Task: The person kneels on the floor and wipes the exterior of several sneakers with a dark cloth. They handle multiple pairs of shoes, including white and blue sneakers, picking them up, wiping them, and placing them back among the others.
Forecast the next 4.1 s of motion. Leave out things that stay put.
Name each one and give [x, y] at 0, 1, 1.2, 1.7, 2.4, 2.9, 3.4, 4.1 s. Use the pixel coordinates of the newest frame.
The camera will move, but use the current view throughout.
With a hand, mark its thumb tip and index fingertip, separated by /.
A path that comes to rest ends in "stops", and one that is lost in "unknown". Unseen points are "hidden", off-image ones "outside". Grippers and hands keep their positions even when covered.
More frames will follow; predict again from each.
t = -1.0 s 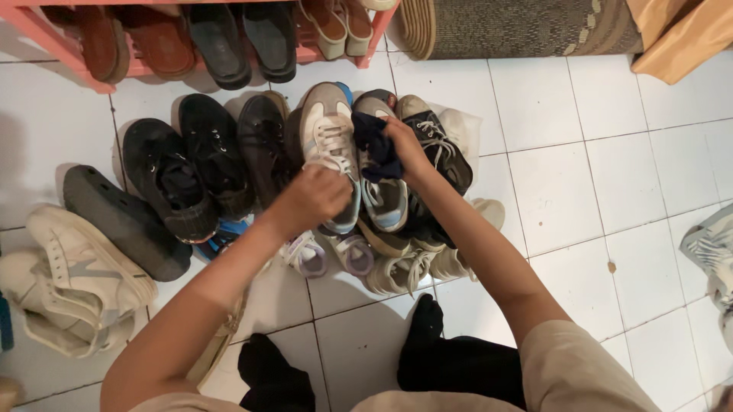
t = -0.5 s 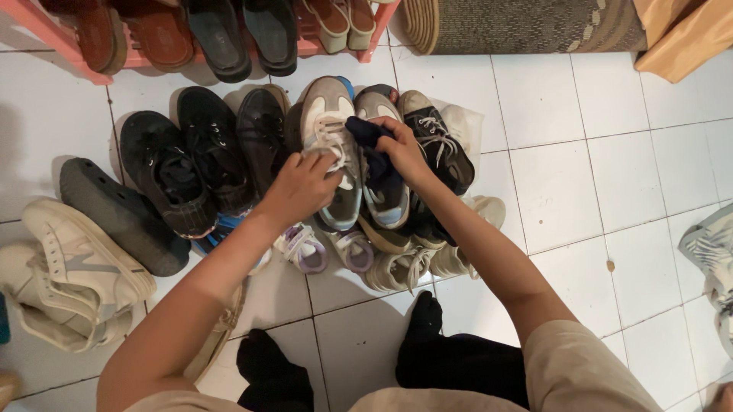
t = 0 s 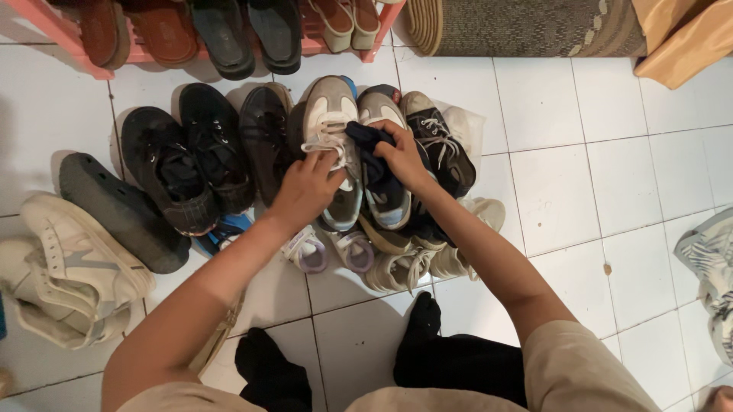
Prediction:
dark navy cloth: [369, 147] [354, 159] [339, 113] [360, 149] [316, 152] [314, 128] [305, 124] [314, 153]
left hand: [333, 183]/[338, 174] [339, 176]/[337, 152] [336, 182]/[333, 169] [337, 179]/[330, 168] [335, 186]/[337, 172] [339, 189]/[343, 173] [339, 191]/[340, 176] [342, 195]/[342, 187]
right hand: [378, 150]/[368, 135] [365, 163]/[364, 149] [349, 121]/[349, 105] [365, 143]/[359, 131] [325, 150]/[314, 144] [323, 120]/[314, 114] [324, 133]/[306, 114] [322, 162]/[314, 152]

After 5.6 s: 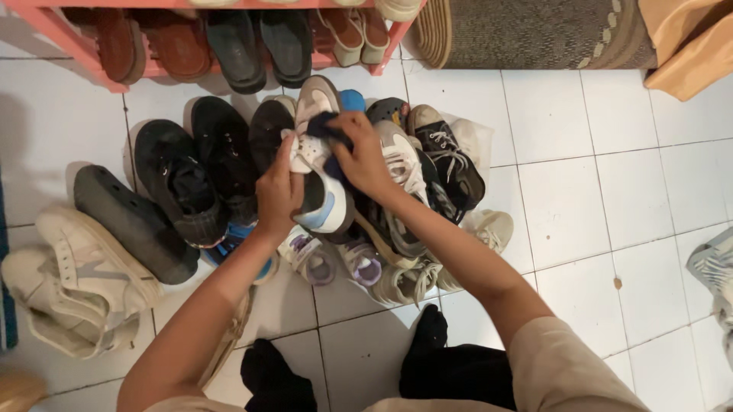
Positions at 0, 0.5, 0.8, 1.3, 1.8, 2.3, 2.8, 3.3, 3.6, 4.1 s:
dark navy cloth: [328, 135] [325, 155] [315, 127] [334, 215] [310, 128] [340, 211] [311, 109] [352, 227] [330, 149] [332, 244]
left hand: [296, 165]/[289, 133] [292, 197]/[286, 164] [291, 163]/[279, 133] [313, 124]/[286, 98] [302, 131]/[278, 101] [302, 126]/[279, 106] [305, 135]/[279, 107] [303, 133]/[281, 114] [301, 134]/[278, 113] [296, 132]/[277, 114]
right hand: [338, 145]/[333, 127] [335, 150]/[334, 136] [326, 138]/[322, 116] [350, 231]/[341, 212] [317, 132]/[314, 112] [354, 212]/[345, 198] [315, 93]/[316, 82] [357, 228]/[347, 209] [338, 146]/[333, 131] [349, 255]/[337, 242]

